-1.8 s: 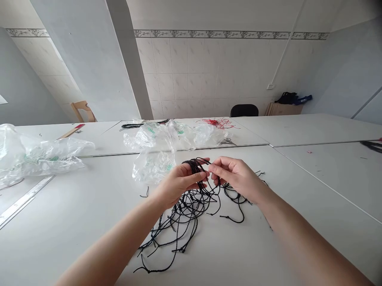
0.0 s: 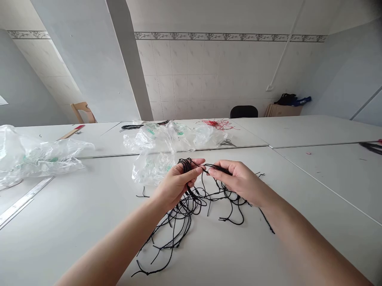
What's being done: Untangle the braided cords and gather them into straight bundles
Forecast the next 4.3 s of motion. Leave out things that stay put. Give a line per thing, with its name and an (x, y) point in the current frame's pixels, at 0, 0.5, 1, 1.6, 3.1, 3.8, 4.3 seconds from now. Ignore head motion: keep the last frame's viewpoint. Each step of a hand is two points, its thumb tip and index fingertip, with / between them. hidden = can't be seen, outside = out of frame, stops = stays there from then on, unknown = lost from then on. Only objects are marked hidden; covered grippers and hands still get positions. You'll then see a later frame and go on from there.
left hand: (204, 168)/(204, 162) (203, 167)/(203, 162) (203, 167)/(204, 163) (200, 165)/(201, 164) (207, 168)/(199, 179) stops
right hand: (209, 169)/(214, 179) (209, 170)/(214, 180) (211, 169)/(212, 180) (221, 152)/(209, 163) (211, 167)/(197, 157) (209, 164)/(200, 167) (208, 163)/(202, 170)

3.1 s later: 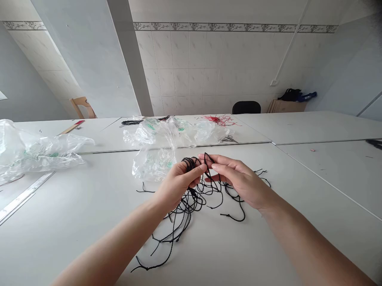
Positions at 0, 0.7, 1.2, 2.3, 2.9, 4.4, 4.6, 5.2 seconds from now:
left hand: (208, 165)/(200, 176) (207, 163)/(201, 177) (206, 162)/(202, 176) (206, 166)/(210, 168) (207, 173)/(207, 176) (199, 164)/(207, 159) (195, 159)/(202, 161) (197, 163)/(205, 161)
right hand: (213, 163)/(198, 153) (211, 160)/(201, 163) (210, 159)/(204, 166) (210, 160)/(206, 164) (204, 166)/(204, 170) (204, 169)/(196, 161) (202, 166)/(197, 160) (204, 167)/(196, 164)

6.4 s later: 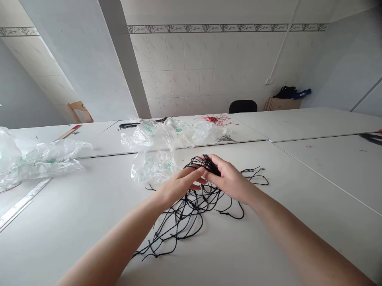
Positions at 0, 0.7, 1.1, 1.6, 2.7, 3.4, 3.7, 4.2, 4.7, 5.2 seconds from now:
bundle of black braided cords: (195, 199) (186, 189) (178, 154) (106, 171) (164, 186) (171, 188) (172, 187) (174, 188) (182, 193) (195, 200)
single black braided cord: hidden hidden hidden (254, 188) (245, 176) (252, 159) (256, 150) (264, 142) (264, 127) (255, 147)
left hand: (204, 167)/(208, 175) (168, 141)/(173, 147) (106, 105)/(88, 98) (40, 117)/(35, 112) (149, 145)/(145, 139) (162, 148)/(160, 145) (162, 148)/(161, 146) (163, 149)/(162, 145) (180, 156)/(178, 156) (202, 169)/(203, 170)
right hand: (202, 171)/(198, 163) (199, 183)/(195, 152) (219, 175)/(204, 150) (243, 162)/(237, 160) (242, 169)/(245, 171) (257, 138)/(263, 143) (274, 124)/(277, 130) (276, 123)/(277, 130) (291, 115)/(287, 120) (284, 117)/(279, 127)

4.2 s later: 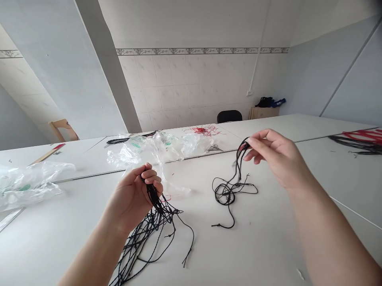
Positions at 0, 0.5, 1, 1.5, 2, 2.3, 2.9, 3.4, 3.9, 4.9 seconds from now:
bundle of black braided cords: (160, 210) (169, 214) (184, 220) (185, 229) (170, 221) (169, 221) (169, 221) (158, 212) (157, 210) (150, 205)
single black braided cord: (240, 157) (232, 148) (230, 164) (218, 164) (217, 158) (216, 160) (211, 172) (201, 160) (200, 159) (184, 173)
left hand: (149, 169)/(147, 166) (166, 174)/(164, 175) (190, 186)/(191, 186) (196, 192)/(199, 190) (175, 176)/(175, 179) (173, 177)/(174, 174) (173, 176)/(174, 172) (155, 165)/(152, 167) (156, 172)/(152, 159) (136, 163)/(133, 161)
right hand: (248, 139)/(251, 144) (254, 136)/(252, 140) (249, 138)/(247, 145) (241, 140)/(241, 146) (250, 139)/(254, 143) (244, 143)/(248, 148) (235, 148)/(239, 156) (233, 146)/(235, 154) (235, 143)/(234, 152) (217, 178)/(214, 170)

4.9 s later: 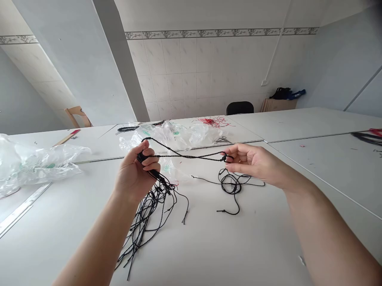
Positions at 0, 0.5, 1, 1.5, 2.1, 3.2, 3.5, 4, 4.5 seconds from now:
bundle of black braided cords: (160, 185) (160, 187) (161, 186) (161, 187) (157, 185) (184, 203) stops
single black braided cord: (194, 156) (197, 150) (197, 149) (197, 151) (198, 151) (201, 174) stops
left hand: (147, 146)/(144, 144) (148, 146)/(146, 146) (147, 149)/(147, 145) (150, 148)/(148, 145) (153, 149)/(146, 141) (204, 173)/(200, 177) (201, 171)/(198, 179) (200, 172)/(198, 177) (200, 173)/(196, 175)
right hand: (226, 165)/(222, 157) (230, 151)/(241, 166) (232, 148)/(231, 164) (231, 149)/(231, 166) (231, 149)/(234, 168) (205, 168)/(212, 187) (205, 169)/(209, 186) (204, 169)/(211, 185) (203, 172)/(204, 177)

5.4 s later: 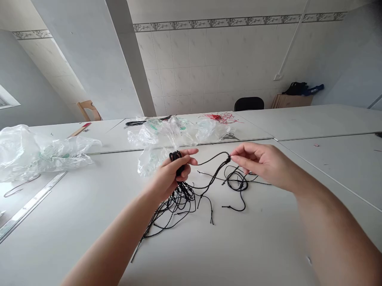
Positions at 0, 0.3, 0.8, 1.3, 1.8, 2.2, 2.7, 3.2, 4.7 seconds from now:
bundle of black braided cords: (180, 191) (177, 187) (187, 186) (195, 188) (201, 195) (205, 191) (201, 183) (212, 189) (124, 157)
single black braided cord: (218, 166) (224, 163) (194, 171) hidden hidden hidden hidden hidden hidden
left hand: (193, 156)/(197, 151) (182, 153)/(186, 144) (181, 146)/(197, 144) (194, 157)/(200, 144) (192, 155)/(204, 154) (191, 153)/(207, 157) (196, 154)/(207, 156) (204, 168)/(213, 161) (82, 116)/(80, 105)

